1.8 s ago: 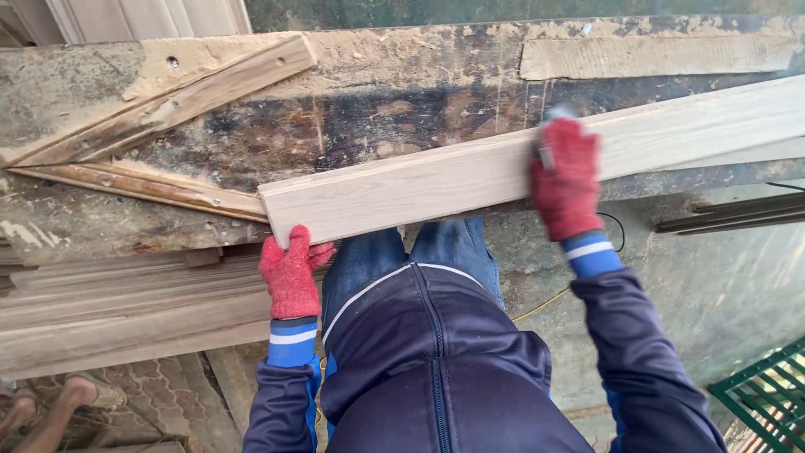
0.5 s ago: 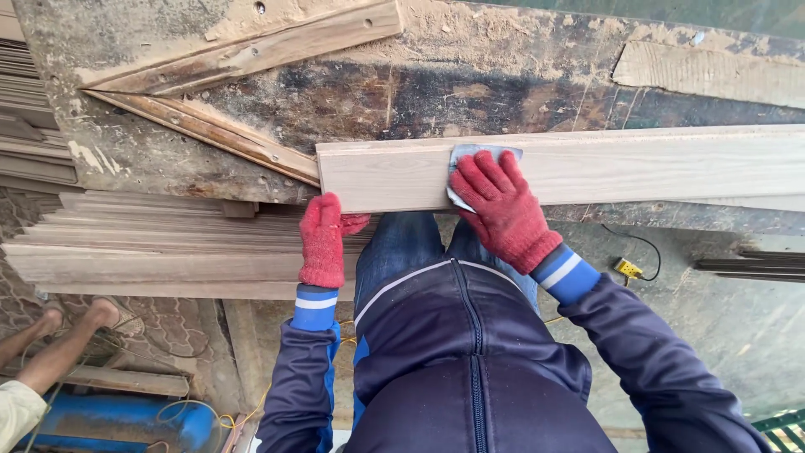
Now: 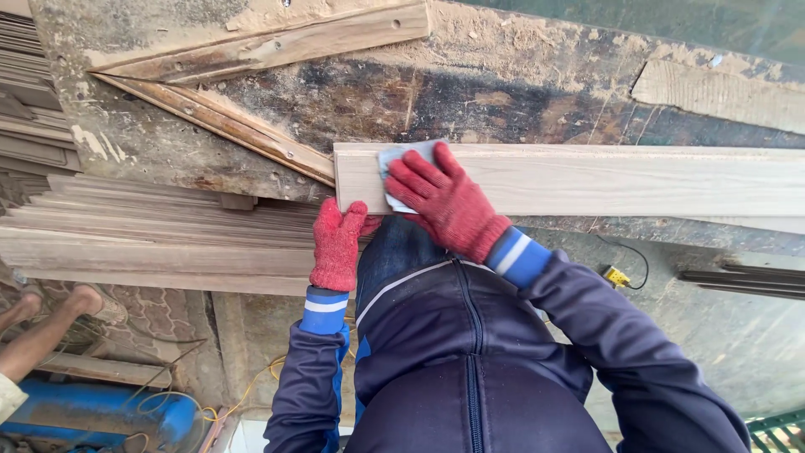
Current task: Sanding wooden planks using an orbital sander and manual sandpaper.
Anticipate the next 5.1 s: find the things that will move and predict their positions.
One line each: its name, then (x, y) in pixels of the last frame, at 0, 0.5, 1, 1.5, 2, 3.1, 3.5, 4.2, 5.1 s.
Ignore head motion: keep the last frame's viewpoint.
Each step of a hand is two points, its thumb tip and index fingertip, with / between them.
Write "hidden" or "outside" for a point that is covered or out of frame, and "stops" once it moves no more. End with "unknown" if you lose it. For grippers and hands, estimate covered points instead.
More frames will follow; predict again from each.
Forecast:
long pale wooden plank: (679, 180) (677, 182) (669, 186) (676, 176) (647, 180) (721, 170) (717, 177) (749, 181) (696, 175)
folded gray-blue sandpaper: (407, 174) (417, 172) (413, 167) (527, 171) (616, 181) outside outside (803, 199) (745, 202)
left hand: (360, 203)/(356, 196) (360, 202)/(350, 201) (361, 201)/(352, 199) (363, 201)/(360, 200) (370, 202)/(369, 195) (671, 159)/(676, 105) (670, 162)/(675, 110) (711, 208)/(716, 136) (580, 150)/(564, 102)
right hand: (401, 219)/(386, 180) (405, 211)/(394, 175) (393, 204)/(388, 165) (497, 207)/(501, 171) (588, 203)/(607, 169) outside outside (778, 225)/(793, 187) (736, 223)/(742, 217)

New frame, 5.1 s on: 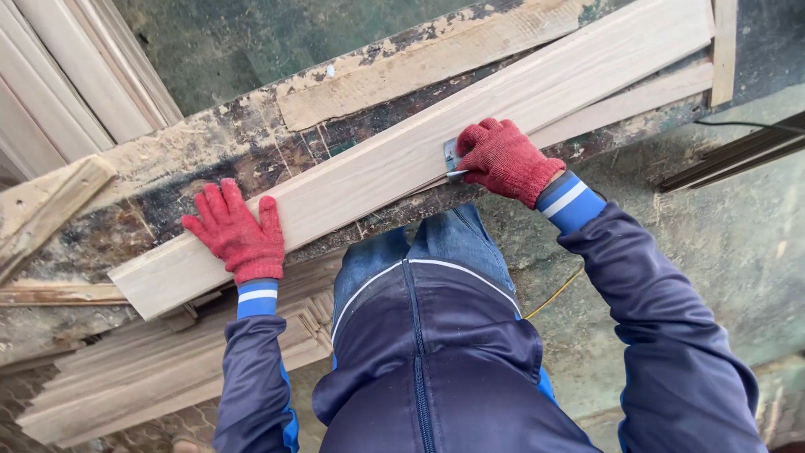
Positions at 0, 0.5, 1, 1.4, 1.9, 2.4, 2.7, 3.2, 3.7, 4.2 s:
long pale wooden plank: (421, 151) (404, 183) (401, 185) (398, 187) (425, 171) (393, 188) (380, 196) (381, 180) (397, 172) (380, 176)
folded gray-blue sandpaper: (457, 157) (399, 204) (424, 190) (471, 162) (323, 233) (327, 238) (194, 294) (349, 214) (304, 236) (570, 110)
left hand: (273, 200)/(227, 178) (262, 221)/(228, 200) (264, 227)/(229, 204) (262, 226)/(229, 205) (276, 206)/(240, 182) (174, 246)/(126, 224) (166, 243)/(118, 221) (167, 240)/(120, 217) (248, 189)/(196, 168) (307, 168)/(283, 133)
right hand: (463, 177)/(463, 170) (412, 213)/(401, 207) (437, 201)/(429, 196) (483, 172)/(473, 166) (334, 241)/(330, 238) (340, 254)/(329, 246) (216, 302)/(201, 298) (358, 230)/(352, 222) (321, 244)/(316, 241) (583, 123)/(579, 120)

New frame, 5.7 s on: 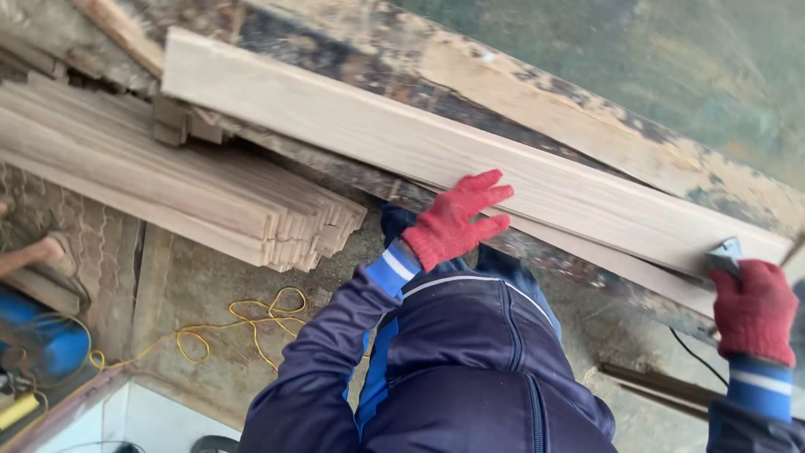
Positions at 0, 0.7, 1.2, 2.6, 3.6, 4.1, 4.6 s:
long pale wooden plank: (472, 161) (386, 164) (381, 164) (466, 170) (505, 186) (626, 91) outside
folded gray-blue sandpaper: (727, 257) (191, 116) (208, 126) (498, 195) (738, 359) (795, 401) outside
left hand: (503, 225)/(509, 192) (206, 90)/(192, 99) (203, 86)/(197, 91) (310, 55)/(304, 57) (523, 218)/(530, 159) (617, 137)/(594, 123) (131, 245)/(139, 219)
right hand: (721, 275)/(733, 271) (192, 143)/(187, 127) (211, 153)/(204, 141) (482, 213)/(492, 210) (753, 366)/(753, 361) outside outside

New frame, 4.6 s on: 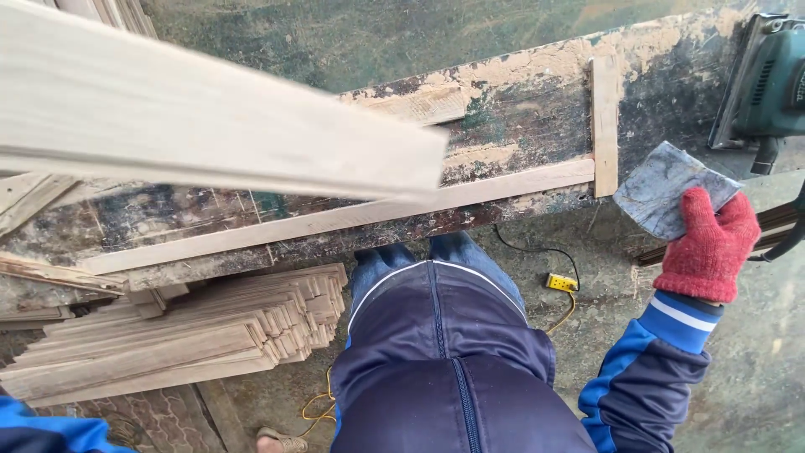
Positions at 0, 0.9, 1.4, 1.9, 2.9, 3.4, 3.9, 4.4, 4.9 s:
long pale wooden plank: (138, 107) (291, 220) (298, 219) (336, 210) (256, 234) (255, 264) (267, 250) (260, 242) (270, 223)
folded gray-blue sandpaper: (672, 191) (627, 171) (619, 181) (615, 201) (230, 254) (143, 308) (91, 329) (89, 314) (133, 288)
left hand: (114, 421)/(116, 398) (248, 256)/(251, 250) (267, 242)/(277, 238) (275, 245)/(287, 242) (93, 260)/(69, 259) (106, 287)/(98, 283) (114, 289)/(114, 274) (100, 290)/(95, 275) (96, 282)/(93, 268)
right hand: (697, 193)/(702, 188) (652, 171)/(657, 166) (640, 185)/(649, 176) (639, 199)/(643, 188) (240, 277)/(229, 270) (147, 329)/(149, 320) (98, 339)/(96, 331) (95, 331)/(95, 323) (142, 306)/(138, 299)

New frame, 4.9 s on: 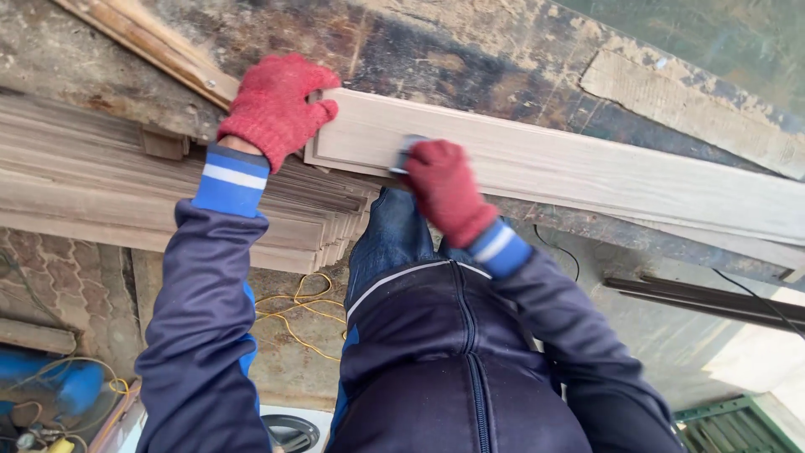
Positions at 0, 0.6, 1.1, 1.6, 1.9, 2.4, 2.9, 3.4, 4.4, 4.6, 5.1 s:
long pale wooden plank: (604, 174) (629, 169) (610, 170) (608, 171) (596, 171) (605, 171) (616, 167) (591, 161) (654, 179) stops
folded gray-blue sandpaper: (410, 154) (481, 158) (637, 187) (631, 189) (670, 199) (729, 210) (625, 183) (647, 188) outside (783, 226) outside
left hand: (329, 105)/(332, 82) (330, 100)/(331, 76) (357, 85)/(355, 64) (577, 113)/(560, 117) (564, 114)/(547, 118) (581, 115)/(570, 119) (587, 112)/(576, 118) (581, 106)/(564, 112) (735, 159)/(729, 155) stops
right hand: (409, 181)/(412, 171) (482, 182)/(481, 171) (624, 209)/(631, 202) (624, 206)/(631, 205) (651, 213)/(663, 213) (701, 223)/(715, 222) (616, 201)/(621, 201) (639, 203)/(650, 203) (791, 243)/(799, 242) (767, 237)/(774, 237) (797, 249)/outside

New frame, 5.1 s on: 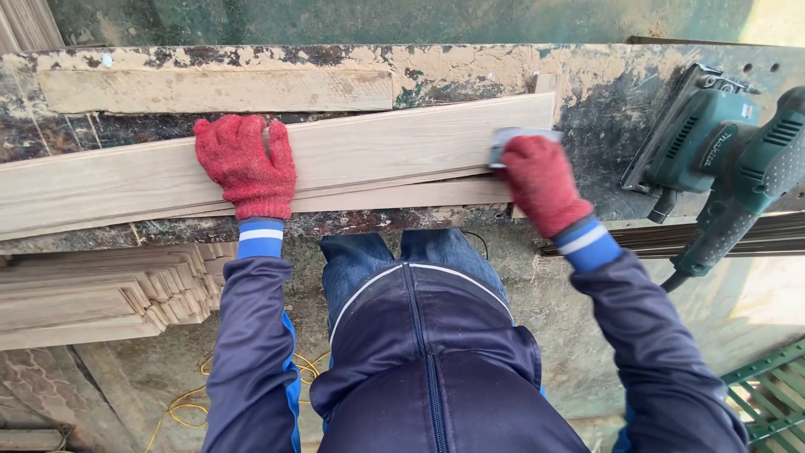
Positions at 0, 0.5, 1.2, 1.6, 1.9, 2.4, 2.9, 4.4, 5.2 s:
long pale wooden plank: (195, 174) (192, 173) (191, 174) (186, 175) (188, 173) (199, 168) (218, 178) (263, 151) (272, 162)
folded gray-blue sandpaper: (514, 143) (524, 140) (456, 149) (518, 141) (367, 161) (374, 163) (310, 187) (335, 158) (627, 133)
left hand: (281, 118)/(264, 120) (279, 118)/(263, 120) (275, 120)/(263, 120) (273, 121)/(260, 122) (265, 123)/(252, 123) (253, 126)/(241, 132) (40, 189)/outside outside (352, 125)/(333, 112)
right hand: (503, 168)/(503, 164) (509, 162)/(511, 161) (459, 173)/(453, 169) (500, 162)/(504, 161) (365, 188)/(359, 180) (367, 193)/(369, 187) (315, 215)/(311, 206) (315, 180)/(324, 176) (621, 121)/(627, 125)

